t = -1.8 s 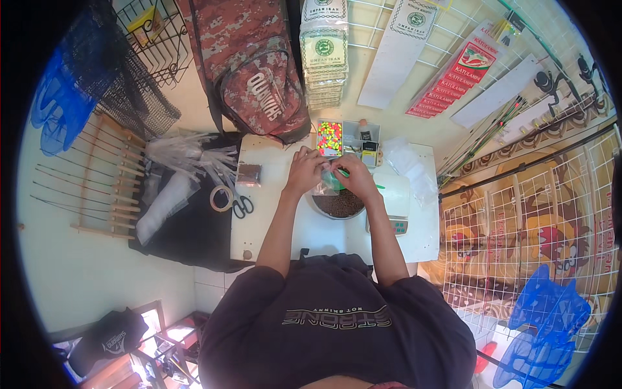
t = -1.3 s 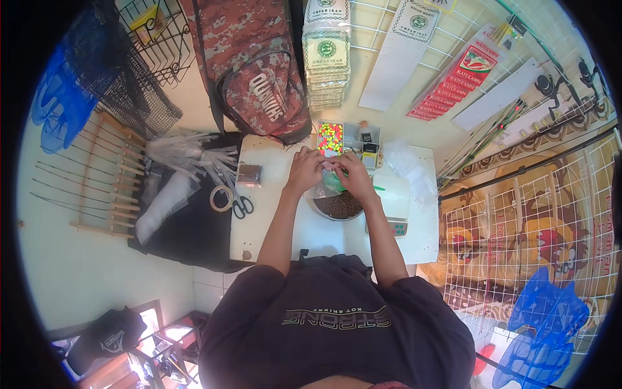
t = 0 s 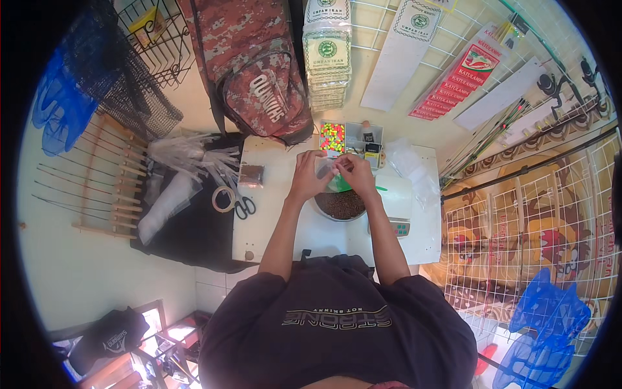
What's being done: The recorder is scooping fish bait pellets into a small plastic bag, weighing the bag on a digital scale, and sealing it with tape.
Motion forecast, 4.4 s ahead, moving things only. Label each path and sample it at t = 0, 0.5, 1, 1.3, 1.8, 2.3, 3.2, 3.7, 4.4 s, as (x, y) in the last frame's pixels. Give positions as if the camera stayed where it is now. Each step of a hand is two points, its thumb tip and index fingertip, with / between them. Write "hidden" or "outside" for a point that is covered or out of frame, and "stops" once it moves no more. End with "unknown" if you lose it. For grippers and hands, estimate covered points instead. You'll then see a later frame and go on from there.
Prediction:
green plastic scoop: (343, 184) (343, 184) (343, 184) (352, 184) (372, 176) (366, 192) (348, 200) (368, 184) (364, 186)
left hand: (333, 169)/(324, 154) (326, 171)/(325, 166) (329, 171)/(328, 165) (333, 175)/(332, 171) (335, 180)/(332, 177) (331, 184)/(328, 181) (323, 183)/(321, 181) (326, 184)/(326, 183) (334, 182)/(330, 181)
right hand: (335, 166)/(337, 161) (340, 167)/(341, 163) (357, 177)/(359, 168) (366, 188)/(366, 182) (390, 177)/(386, 178) (375, 192)/(375, 192) (366, 202)/(364, 198) (382, 185)/(381, 183) (379, 190)/(379, 185)

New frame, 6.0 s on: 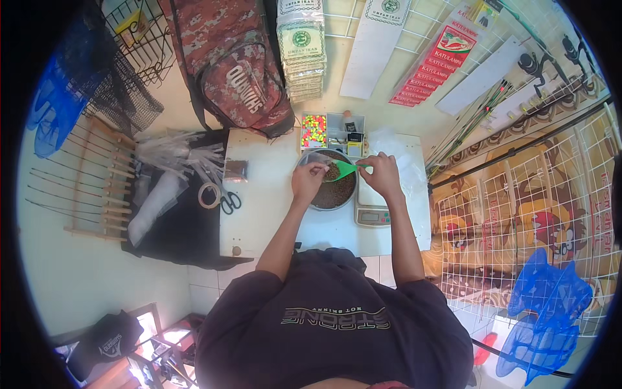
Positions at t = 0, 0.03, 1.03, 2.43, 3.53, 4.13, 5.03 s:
green plastic scoop: (345, 170) (345, 170) (340, 153) (343, 174) (354, 176) (345, 163) (356, 156)
left hand: (326, 169)/(323, 167) (327, 169)/(324, 167) (314, 154)/(312, 153) (314, 154)/(312, 151) (325, 167)/(323, 165) (323, 161)/(321, 158) (311, 152)/(309, 150)
right hand: (361, 170)/(359, 167) (361, 170)/(359, 166) (357, 154)/(353, 151) (356, 175)/(354, 173) (374, 179)/(373, 175) (358, 164)/(357, 161) (375, 162)/(374, 157)

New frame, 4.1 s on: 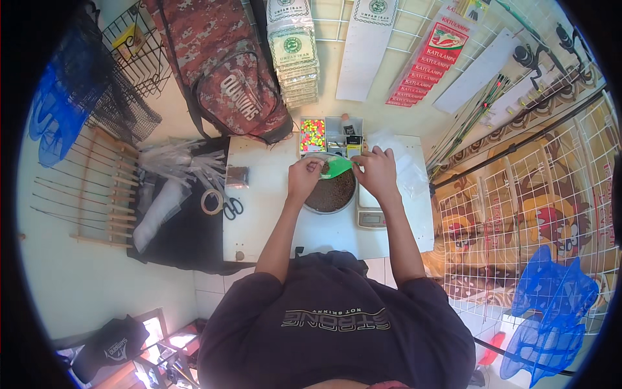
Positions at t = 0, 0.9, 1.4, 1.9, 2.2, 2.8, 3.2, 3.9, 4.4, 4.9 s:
small clear plastic bag: (317, 164) (317, 162) (314, 161) (318, 162) (321, 162) (314, 167) (316, 164) (314, 160) (310, 158) (311, 149)
green plastic scoop: (343, 165) (355, 158) (340, 169) (344, 171) (348, 173) (352, 172) (346, 166) (343, 153) (345, 170) (331, 176)
left hand: (321, 165)/(320, 162) (310, 156)/(308, 154) (307, 157)/(305, 155) (311, 157)/(309, 155) (315, 159)/(313, 157) (324, 168)/(322, 166) (324, 166)/(322, 165) (309, 158)/(308, 153) (298, 151)/(296, 147) (302, 137)/(301, 136)
right hand: (356, 166)/(355, 163) (373, 163)/(371, 159) (352, 170)/(350, 168) (356, 174)/(357, 171) (363, 176)/(363, 171) (372, 173)/(372, 168) (362, 165)/(362, 163) (359, 153)/(358, 150) (361, 173)/(361, 168) (333, 176)/(336, 153)

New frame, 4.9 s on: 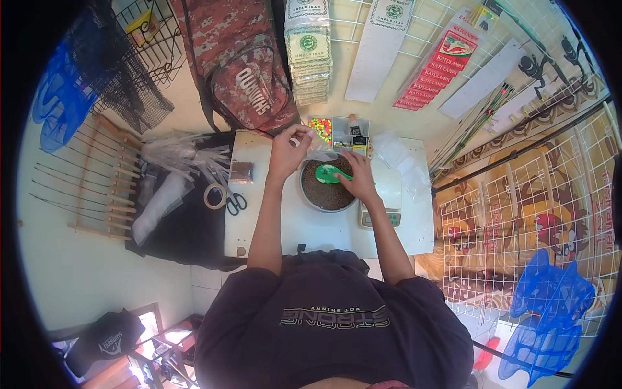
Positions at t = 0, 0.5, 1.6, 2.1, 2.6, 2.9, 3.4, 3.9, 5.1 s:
small clear plastic bag: (320, 147) (336, 158) (366, 179) (369, 210) (366, 212) (364, 207) (364, 208) (383, 211) (395, 183)
left hand: (312, 134)/(311, 134) (326, 140)/(317, 117) (356, 169)/(355, 166) (366, 209)/(358, 209) (359, 216)/(351, 215) (359, 212)/(353, 213) (363, 212)/(355, 212) (375, 214)/(371, 212) (386, 175)/(382, 171)
right hand: (339, 175)/(343, 153) (335, 157)/(342, 153) (375, 171)/(376, 169) (389, 221)/(386, 210) (384, 234)/(378, 216) (385, 234)/(378, 217) (385, 234)/(379, 217) (389, 223)/(394, 206) (405, 177)/(405, 174)

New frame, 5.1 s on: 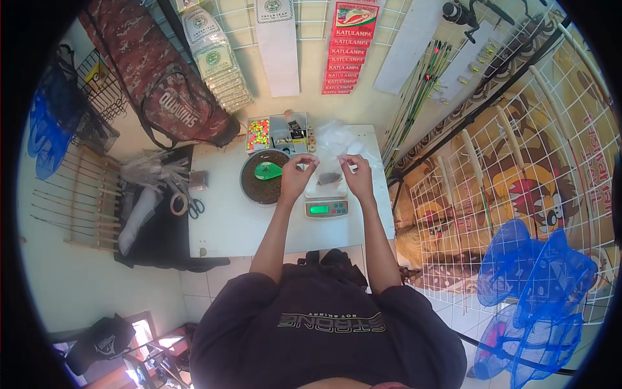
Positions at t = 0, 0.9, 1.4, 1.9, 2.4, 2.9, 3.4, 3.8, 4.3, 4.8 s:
small clear plastic bag: (329, 170) (326, 167) (326, 167) (329, 167) (329, 190) (300, 241) (255, 237) (220, 202) (222, 205) (227, 210)
left hand: (317, 163)/(314, 160) (320, 174)/(308, 147) (321, 173)/(309, 147) (319, 166)/(316, 162) (316, 177)/(314, 173) (281, 229)/(278, 223) (235, 233)/(235, 228) (203, 198)/(203, 195) (216, 216)/(218, 213) (224, 228)/(225, 225)
right hand: (341, 163)/(342, 159) (332, 174)/(343, 150) (335, 175)/(347, 151) (341, 167)/(342, 163) (345, 183)/(345, 178) (314, 232)/(314, 226) (264, 234)/(267, 229) (230, 197)/(234, 194) (235, 218)/(235, 211) (237, 227)/(238, 224)

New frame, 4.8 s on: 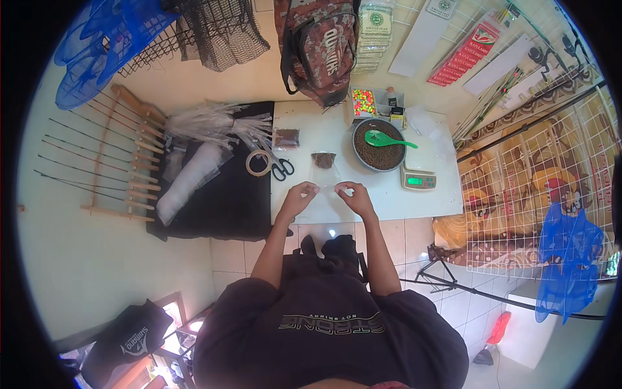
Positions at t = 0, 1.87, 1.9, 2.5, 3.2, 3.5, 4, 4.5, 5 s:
right hand: (338, 191)/(337, 188) (334, 194)/(327, 185) (334, 194)/(327, 185) (337, 199)/(335, 185) (330, 198)/(326, 182) (333, 197)/(331, 181) stops

